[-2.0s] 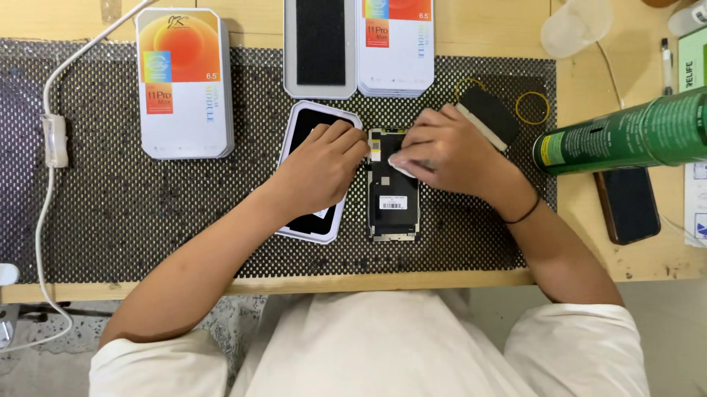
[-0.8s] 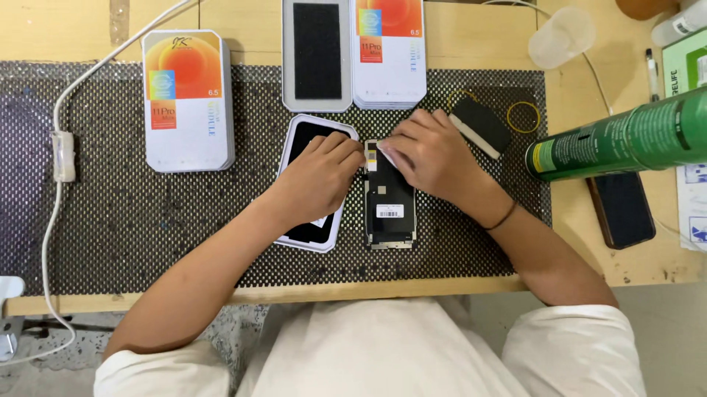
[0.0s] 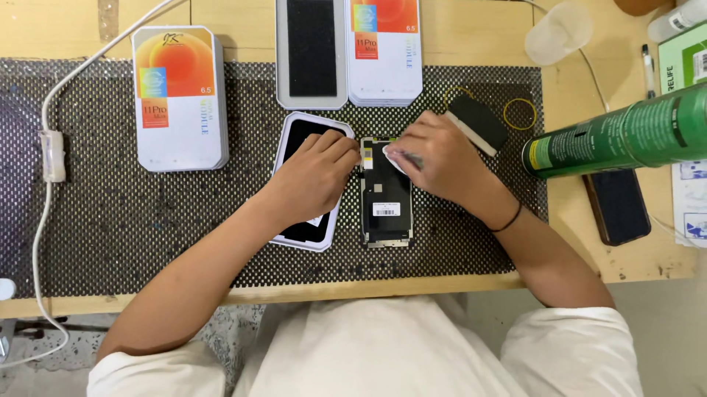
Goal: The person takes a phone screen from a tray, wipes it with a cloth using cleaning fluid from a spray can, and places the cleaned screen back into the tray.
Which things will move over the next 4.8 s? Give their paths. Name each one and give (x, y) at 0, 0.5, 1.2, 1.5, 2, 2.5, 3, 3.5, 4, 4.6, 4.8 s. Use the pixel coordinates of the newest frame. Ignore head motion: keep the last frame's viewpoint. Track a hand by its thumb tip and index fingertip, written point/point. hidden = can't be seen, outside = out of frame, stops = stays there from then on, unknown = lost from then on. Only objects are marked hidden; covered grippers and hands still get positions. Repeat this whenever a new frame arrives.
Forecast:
white cloth: (397, 159) (432, 165) (452, 157) stops
left hand: (345, 174)/(350, 166) (345, 173)/(352, 164) (351, 204)/(350, 196) (347, 198)/(351, 185) (357, 184)/(362, 182) (372, 182)/(363, 183) (372, 181)/(362, 185) (371, 183)/(363, 188) (370, 188)/(365, 191) (369, 181)/(366, 183) (366, 177)/(364, 178)
right hand: (390, 158)/(390, 154) (429, 150)/(430, 148) (422, 147)/(414, 140) (417, 149)/(412, 140) (423, 136)/(424, 137) (424, 133)/(428, 141) (404, 163)/(425, 140) (386, 182)/(423, 140) (388, 184)/(422, 140) (402, 171)/(422, 139) (446, 151)/(411, 123)

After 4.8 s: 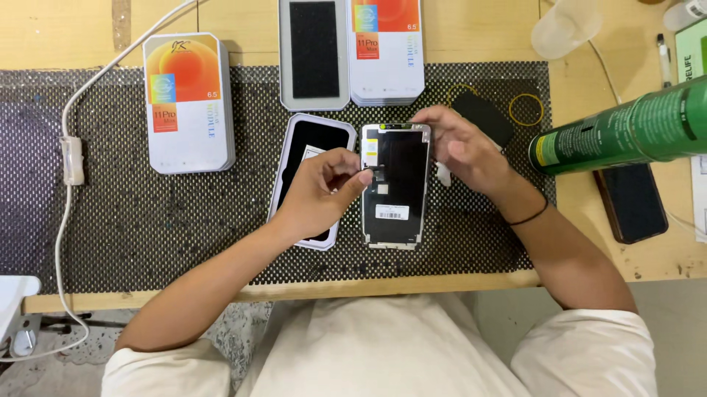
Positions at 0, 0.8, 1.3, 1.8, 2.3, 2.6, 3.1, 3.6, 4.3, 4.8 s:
black phone screen: (395, 185) (413, 217) (438, 198) (434, 181) (423, 171) (421, 171) (415, 169) (406, 173) (397, 175) (396, 175)
white plastic tray: (312, 181) (312, 181) (312, 180) (371, 173) (393, 176) stops
left hand: (367, 175)/(365, 176) (388, 196)/(392, 191) (289, 136)/(278, 131) (327, 155)/(330, 136) (363, 175)/(370, 161) (380, 201)/(388, 185) (379, 194)/(383, 181) (395, 206)/(400, 193) (376, 201)/(368, 193) (375, 199)/(369, 193)
right hand: (445, 148)/(411, 121) (460, 200)/(389, 138) (483, 155)/(396, 117) (459, 129)/(393, 111) (430, 131)/(403, 102) (426, 124)/(404, 94) (418, 121)/(411, 104) (395, 129)/(406, 109) (391, 131)/(402, 117) (398, 128)/(400, 115)

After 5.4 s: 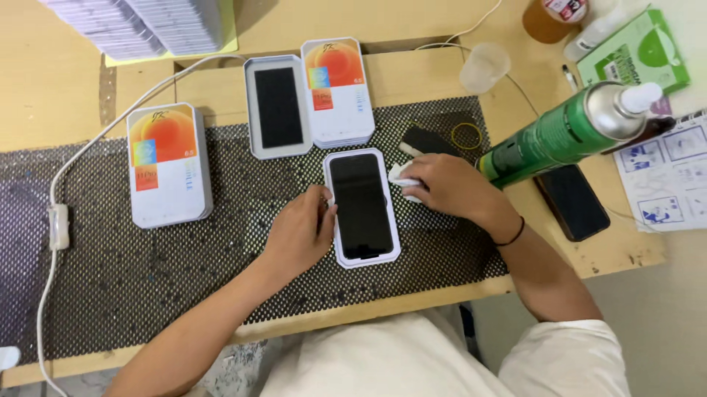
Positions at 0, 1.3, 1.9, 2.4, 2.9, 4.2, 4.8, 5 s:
white cloth: (404, 181) outside outside (496, 147) (342, 198) (336, 197) (339, 233) (326, 231)
left hand: (334, 213)/(329, 202) (344, 208)/(337, 202) (346, 208)/(337, 198) (324, 198)/(325, 198) (324, 205)/(326, 193) (321, 198)/(326, 176) stops
right hand: (405, 193)/(408, 184) (649, 74)/(645, 81) (644, 74)/(637, 80) (498, 136)/(503, 125) (368, 209)/(370, 202) (368, 212)/(360, 213) (370, 236)/(359, 241) (360, 235)/(349, 244)

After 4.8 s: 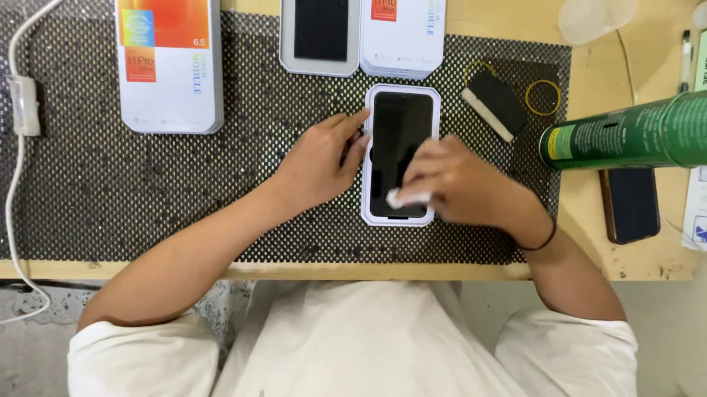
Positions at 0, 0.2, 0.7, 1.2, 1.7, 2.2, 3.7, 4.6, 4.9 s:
white cloth: (405, 198) (388, 190) (408, 200) (416, 116) (388, 169) (387, 100) (386, 209) (411, 185) (422, 137)
right hand: (408, 192)/(393, 196) (397, 190)/(382, 197) (417, 186)/(402, 195) (412, 128)/(404, 128) (382, 158)/(382, 163) (389, 106)/(381, 103) (393, 205)/(383, 210) (422, 184)/(412, 189) (425, 141)/(414, 143)

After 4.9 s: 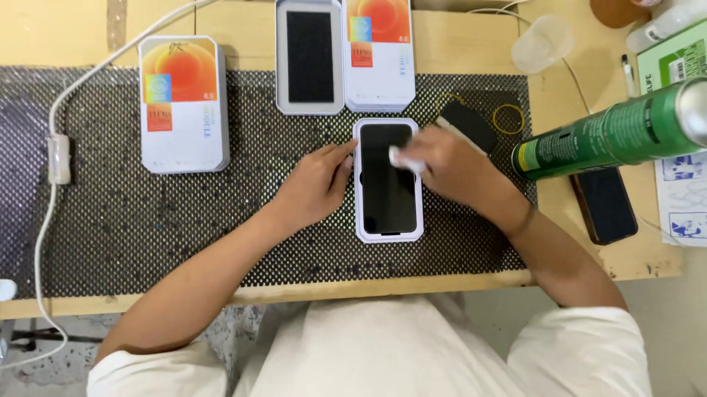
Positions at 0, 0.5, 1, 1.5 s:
white cloth: (405, 160) (401, 165) (441, 150) (450, 142)
left hand: (347, 159)/(360, 141) (347, 159)/(359, 141) (350, 158)/(360, 141) (312, 119)/(312, 105)
right hand: (408, 164)/(399, 166) (405, 171)/(402, 169) (436, 153)/(440, 146) (450, 146)/(434, 125)

